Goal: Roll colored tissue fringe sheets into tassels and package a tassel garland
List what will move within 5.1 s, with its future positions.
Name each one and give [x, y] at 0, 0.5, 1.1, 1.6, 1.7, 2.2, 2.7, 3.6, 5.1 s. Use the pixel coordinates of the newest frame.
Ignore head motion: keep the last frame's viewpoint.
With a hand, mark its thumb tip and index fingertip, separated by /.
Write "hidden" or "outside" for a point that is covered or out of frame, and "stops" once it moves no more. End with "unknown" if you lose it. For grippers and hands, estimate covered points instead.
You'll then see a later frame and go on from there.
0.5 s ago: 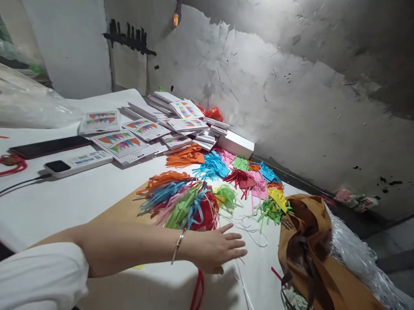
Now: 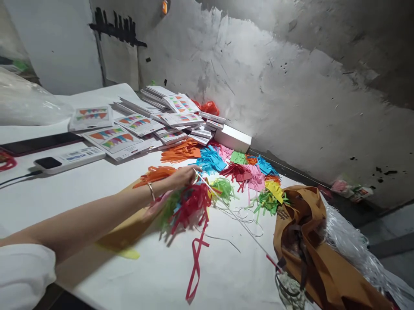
multicolored tissue tassel garland on white string: [184, 202] [184, 201] [184, 201] [184, 201] [184, 201] [181, 197] [181, 200] [177, 221] hidden
left hand: [203, 171]/[205, 181] [208, 178]/[209, 183] [225, 249]/[222, 252] [168, 216]/[165, 225] [170, 203]/[168, 213] [195, 181]/[184, 185] [187, 171]/[181, 180] [185, 162]/[184, 174] unknown

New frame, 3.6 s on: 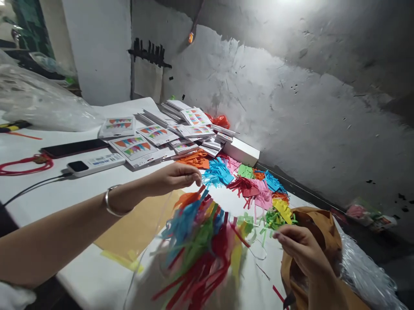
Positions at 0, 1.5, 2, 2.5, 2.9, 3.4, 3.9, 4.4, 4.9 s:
multicolored tissue tassel garland on white string: [202, 245] hidden hidden [174, 249] [179, 270] [163, 181] [159, 193] [166, 258] [171, 255]

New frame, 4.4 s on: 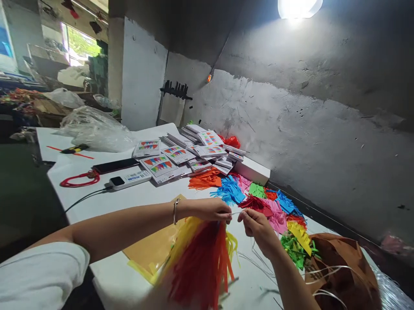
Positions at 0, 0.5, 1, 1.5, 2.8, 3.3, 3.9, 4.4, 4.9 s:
multicolored tissue tassel garland on white string: [201, 257] [202, 254] [200, 251] [200, 256] [211, 257] [205, 285] [219, 281] [218, 300] outside
left hand: [231, 218]/[228, 225] [227, 218]/[233, 228] [225, 218]/[230, 220] [226, 223]/[228, 225] [233, 221]/[232, 226] [245, 245]/[255, 224] [219, 266]/[236, 217] [233, 271]/[249, 244] [232, 300]/[242, 280]
right hand: [239, 212]/[238, 224] [239, 224]/[235, 235] [236, 231]/[232, 241] [245, 230]/[239, 239] [252, 231]/[245, 239] [223, 241]/[224, 250] [232, 242]/[232, 251] [234, 244]/[235, 259] [229, 250]/[234, 270]

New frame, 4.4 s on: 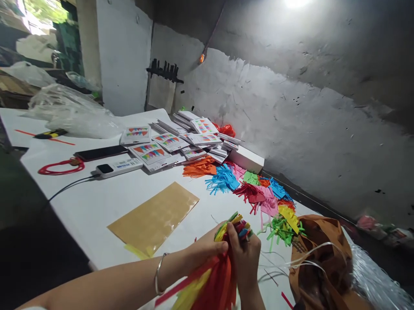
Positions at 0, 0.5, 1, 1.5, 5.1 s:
multicolored tissue tassel garland on white string: [215, 274] [213, 286] [222, 293] [208, 300] [204, 229]
left hand: [229, 248]/[244, 225] [228, 273]/[237, 256] [234, 305]/[238, 274] [214, 289]/[234, 269] unknown
right hand: [229, 226]/[230, 238] [224, 231]/[229, 248] [227, 239]/[229, 255] [222, 240]/[227, 253] [232, 249]/[229, 260]

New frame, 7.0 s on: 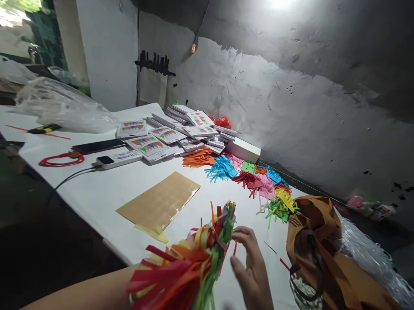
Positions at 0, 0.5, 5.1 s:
multicolored tissue tassel garland on white string: [221, 274] [244, 282] hidden
right hand: [230, 256]/[227, 241] [270, 249]/[259, 247] unknown

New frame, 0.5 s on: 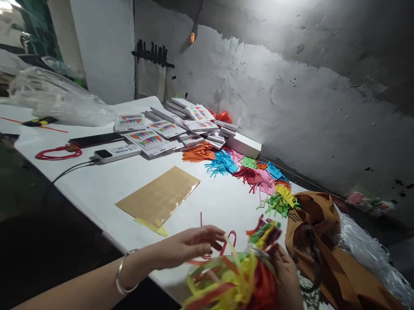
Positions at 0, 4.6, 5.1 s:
multicolored tissue tassel garland on white string: [243, 276] hidden [268, 288]
white tassel bunting box: hidden [269, 271] [202, 254]
left hand: [212, 250]/[225, 240] outside/[268, 300] [187, 237]/[199, 234]

